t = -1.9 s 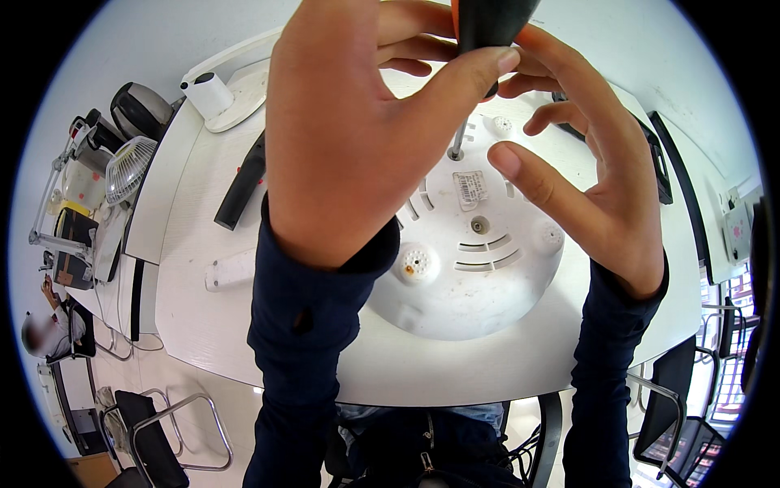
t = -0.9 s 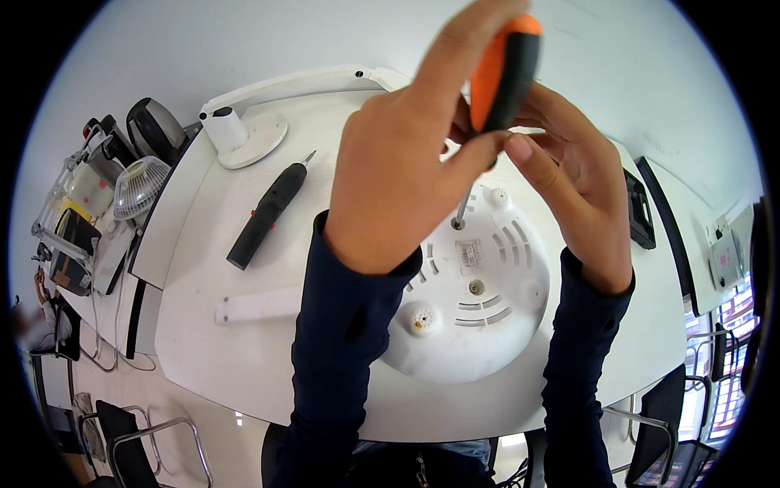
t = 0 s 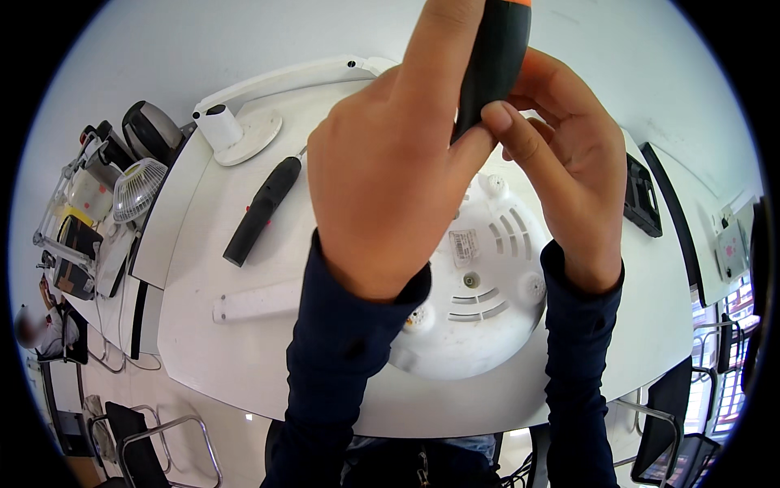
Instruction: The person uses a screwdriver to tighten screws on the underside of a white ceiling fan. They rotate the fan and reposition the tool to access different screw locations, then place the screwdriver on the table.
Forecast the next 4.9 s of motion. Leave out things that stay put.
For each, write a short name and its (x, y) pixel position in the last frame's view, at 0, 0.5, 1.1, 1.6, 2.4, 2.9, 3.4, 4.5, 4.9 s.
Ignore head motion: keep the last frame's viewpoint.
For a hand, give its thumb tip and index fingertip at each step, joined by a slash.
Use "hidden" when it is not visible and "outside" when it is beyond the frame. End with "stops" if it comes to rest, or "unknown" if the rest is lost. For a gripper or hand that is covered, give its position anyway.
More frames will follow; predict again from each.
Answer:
orange and black screwdriver: (485, 79) (492, 82) (493, 82) (517, 79) (506, 81) (528, 83) (490, 81) (501, 80) (499, 86)
left hand: (494, 145)/(454, 6) (508, 149)/(483, 17) (484, 138)/(470, 12) (491, 150)/(495, 44) (489, 132)/(471, 20) (507, 167)/(503, 57) (482, 160)/(475, 56) (497, 138)/(496, 62) (502, 150)/(474, 26)
right hand: (488, 113)/(493, 60) (488, 112)/(497, 56) (482, 114)/(496, 52) (496, 102)/(504, 55) (467, 88)/(508, 32) (490, 107)/(526, 47) (478, 103)/(500, 52) (506, 103)/(514, 44) (488, 98)/(516, 29)

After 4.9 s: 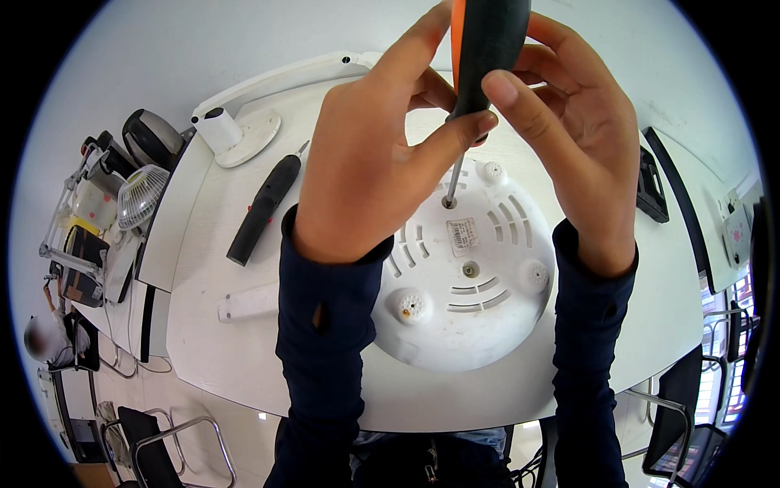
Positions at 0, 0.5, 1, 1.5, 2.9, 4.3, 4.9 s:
orange and black screwdriver: (480, 67) (544, 103) (512, 62) (486, 73) (551, 86) (656, 235) (491, 381)
white round appliance with long handle: (453, 279) (453, 279) (453, 279) (453, 279) (453, 279) (443, 261) (442, 264)
left hand: (490, 133)/(452, 10) (496, 150)/(479, 41) (487, 129)/(476, 46) (468, 137)/(483, 63) (513, 179)/(513, 65) (271, 312)/(256, 277) (276, 320)/(257, 290)
right hand: (465, 79)/(494, 9) (455, 117)/(476, 25) (453, 76)/(496, 12) (471, 98)/(493, 38) (466, 109)/(513, 8) (617, 256)/(627, 197) (505, 364)/(497, 358)

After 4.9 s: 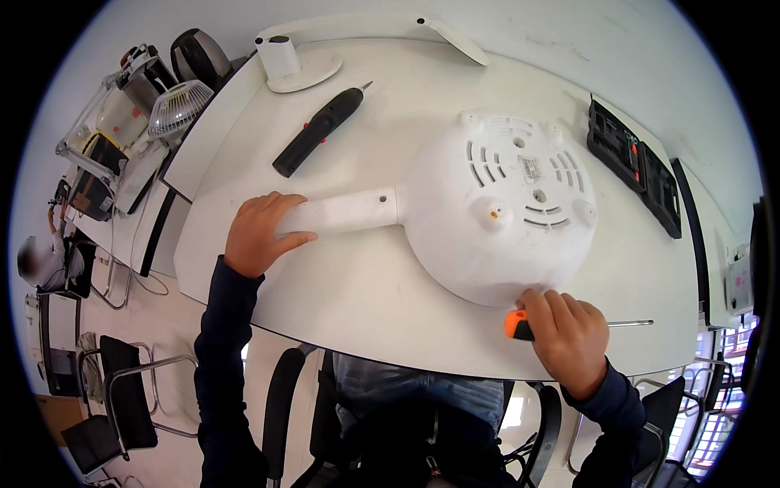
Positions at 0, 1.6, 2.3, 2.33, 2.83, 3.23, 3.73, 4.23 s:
orange and black screwdriver: (526, 325) (607, 206) (574, 221) (571, 221) (569, 225) (581, 224) (565, 228) (569, 220)
white round appliance with long handle: (490, 210) (487, 120) stops
left hand: (311, 237)/(298, 203) (494, 289)/(492, 215) (527, 264)/(546, 204) (525, 264)/(544, 203) (517, 263)/(537, 201) (532, 260)/(535, 206) (525, 265)/(526, 217) (525, 277)/(540, 212)
right hand: (540, 310)/(537, 299) (616, 211)/(568, 133) (612, 211)/(530, 102) (612, 212)/(528, 103) (619, 207)/(532, 119) (632, 201)/(535, 123) (597, 224)/(539, 124) (555, 244)/(535, 122)

